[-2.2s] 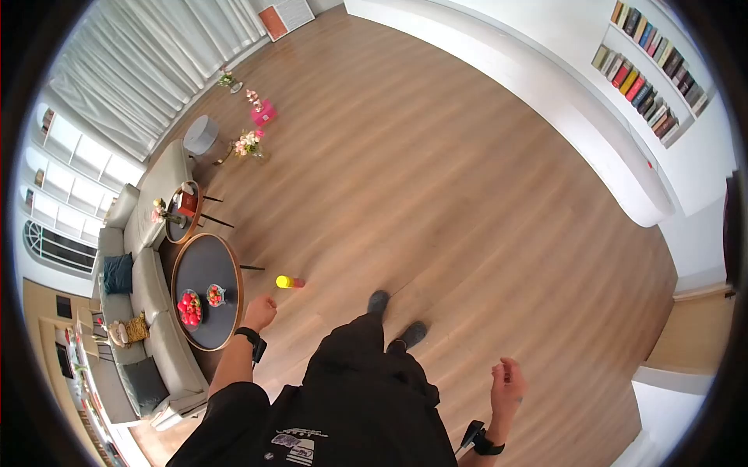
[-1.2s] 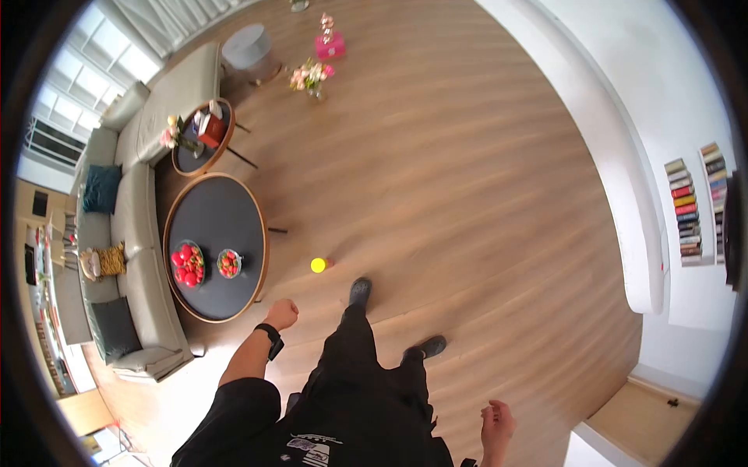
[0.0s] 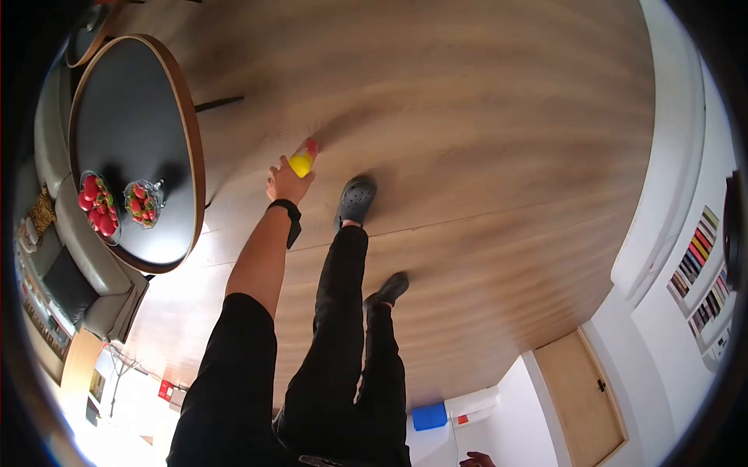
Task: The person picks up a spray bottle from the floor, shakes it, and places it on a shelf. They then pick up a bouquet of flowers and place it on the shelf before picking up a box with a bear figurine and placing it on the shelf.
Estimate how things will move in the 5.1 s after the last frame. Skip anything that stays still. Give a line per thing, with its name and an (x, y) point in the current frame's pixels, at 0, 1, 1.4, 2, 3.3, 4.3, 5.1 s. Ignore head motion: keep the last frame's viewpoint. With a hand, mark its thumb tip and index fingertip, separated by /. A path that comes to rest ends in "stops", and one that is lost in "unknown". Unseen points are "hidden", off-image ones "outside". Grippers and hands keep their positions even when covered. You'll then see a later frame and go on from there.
yellow and red spray can: (304, 159) (304, 172) (335, 215) (464, 411) outside (617, 460) (644, 414)
left hand: (312, 176)/(284, 159) (305, 178)/(289, 178) (336, 240)/(314, 220) (467, 454)/(470, 444) outside unknown
right hand: (471, 463)/(472, 454) (461, 436)/(460, 430) (456, 450)/(458, 443) outside/(484, 461) outside outside/(614, 463) (634, 432)/(641, 424)

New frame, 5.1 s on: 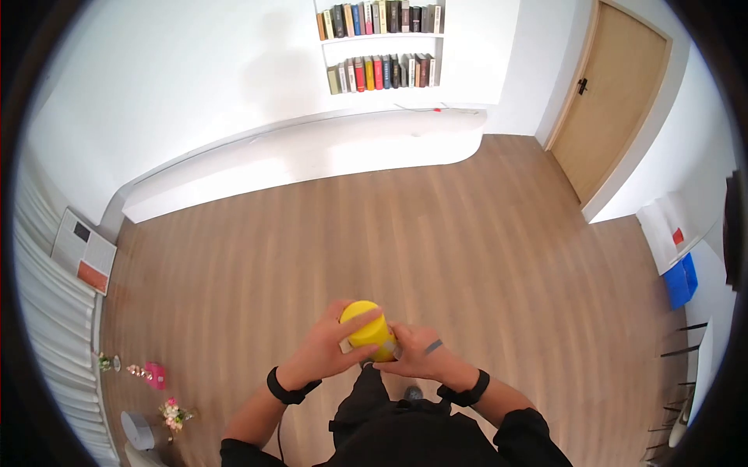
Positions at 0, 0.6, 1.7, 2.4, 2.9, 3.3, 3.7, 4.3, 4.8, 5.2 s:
yellow and red spray can: (372, 334) (325, 214) (394, 106) (412, 81) (406, 69) (416, 66) (433, 63) (440, 70) (449, 77) (450, 85)
left hand: (374, 347)/(378, 309) (316, 216)/(320, 184) (400, 113)/(391, 100) (408, 83)/(407, 73) (406, 77)/(405, 67) (416, 72)/(412, 63) (433, 68)/(427, 61) (412, 79)/(405, 76) (368, 120)/(357, 124) (384, 123)/(372, 128)
right hand: (382, 362)/(387, 330) (331, 242)/(343, 216) (397, 112)/(402, 96) (414, 67)/(409, 50) (407, 65)/(404, 55) (418, 64)/(415, 52) (434, 60)/(430, 50) (442, 70)/(443, 62) (451, 77)/(456, 70) (450, 84)/(455, 79)

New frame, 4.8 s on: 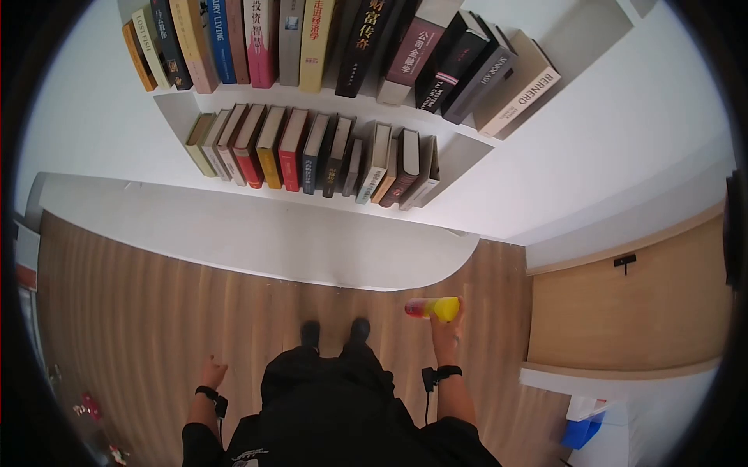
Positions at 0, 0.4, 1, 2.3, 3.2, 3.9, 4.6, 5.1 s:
yellow and red spray can: (432, 308) (430, 278) (426, 258) stops
left hand: (226, 368)/(212, 356) (248, 409)/(231, 402) (305, 466)/(289, 466) (318, 427)/(303, 427) (310, 425)/(295, 425) (300, 424)/(290, 425) (252, 436)/(251, 434) (260, 444)/(262, 441)
right hand: (436, 315)/(461, 299) (435, 275)/(454, 259) (426, 251)/(442, 238) (422, 258)/(438, 247) (427, 258)/(444, 235) (406, 278)/(404, 274) (346, 323)/(344, 317) (324, 326)/(323, 320)

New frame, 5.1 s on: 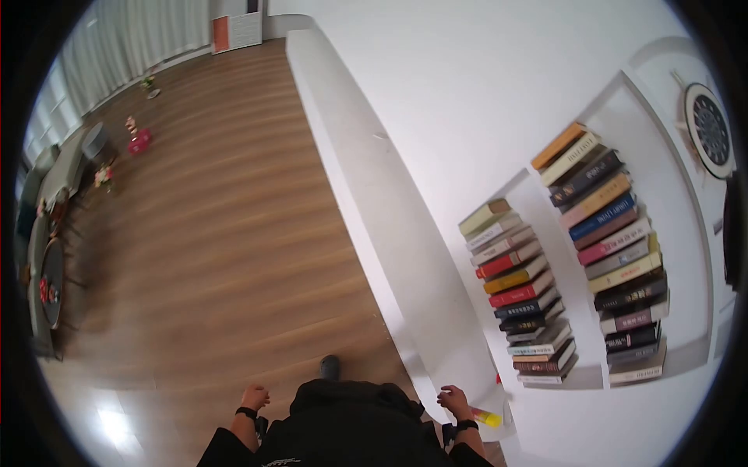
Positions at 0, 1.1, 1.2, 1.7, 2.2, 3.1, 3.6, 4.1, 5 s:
left hand: (266, 392)/(266, 390) (251, 388)/(252, 388) (249, 385)/(250, 386) (223, 354)/(222, 354) (203, 350)/(205, 353) (159, 341)/(163, 343) (130, 308)/(135, 313) (121, 277)/(125, 282) (110, 230)/(112, 235)
right hand: (442, 395)/(441, 390) (423, 370)/(423, 368) (418, 362)/(418, 360) (377, 294)/(376, 294) (344, 282)/(346, 283) (261, 263)/(266, 263) (235, 221)/(237, 225) (199, 169)/(201, 171) (203, 184)/(206, 187)

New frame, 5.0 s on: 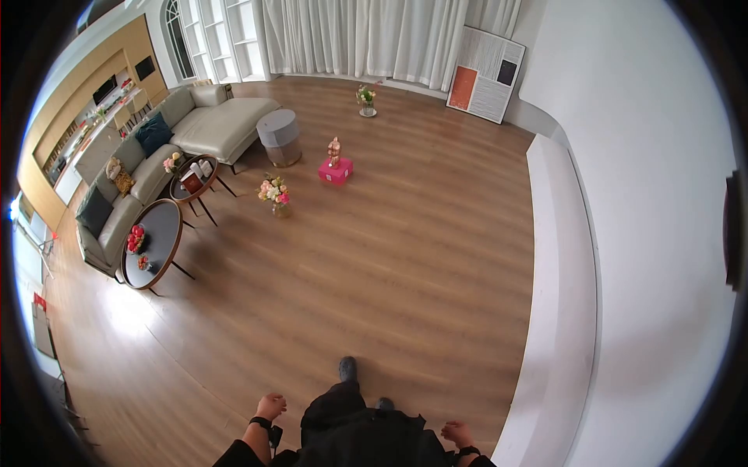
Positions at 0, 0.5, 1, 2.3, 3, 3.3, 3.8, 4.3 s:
left hand: (284, 401)/(283, 399) (263, 363)/(264, 364) (255, 358)/(256, 359) (249, 281)/(250, 285) (234, 199)/(234, 204) (247, 194)/(247, 197) (264, 209)/(263, 209) (270, 224)/(271, 223)
right hand: (446, 425)/(445, 424) (429, 403)/(430, 402) (415, 368)/(417, 368) (394, 253)/(394, 255) (370, 214)/(374, 218) (348, 205)/(354, 212) (330, 205)/(334, 214) (328, 204)/(330, 213)

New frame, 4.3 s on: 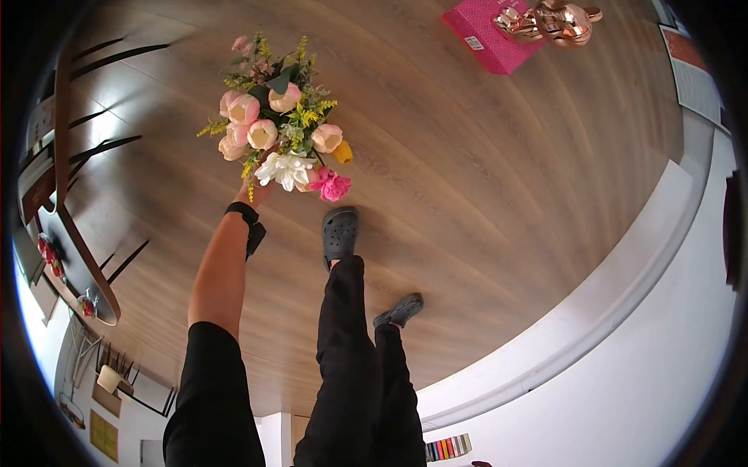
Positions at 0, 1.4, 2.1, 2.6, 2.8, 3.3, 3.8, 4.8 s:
pink and white flower bouquet in a glass vase: (282, 124) (280, 133) (294, 247) (283, 308) (270, 275) (283, 200) (318, 146) (352, 136)
left hand: (272, 173)/(274, 165) (261, 165)/(267, 152) (275, 278)/(285, 266) (251, 330)/(259, 328) (234, 306)/(245, 298) (219, 218)/(239, 216) (255, 154)/(266, 152) (293, 141)/(310, 137)
right hand: (479, 466)/(473, 463) (458, 439)/(453, 432) (403, 403)/(404, 395) (328, 400)/(329, 394) (279, 365)/(281, 360) (224, 327)/(226, 325) (223, 330)/(227, 327) (228, 290)/(232, 288)

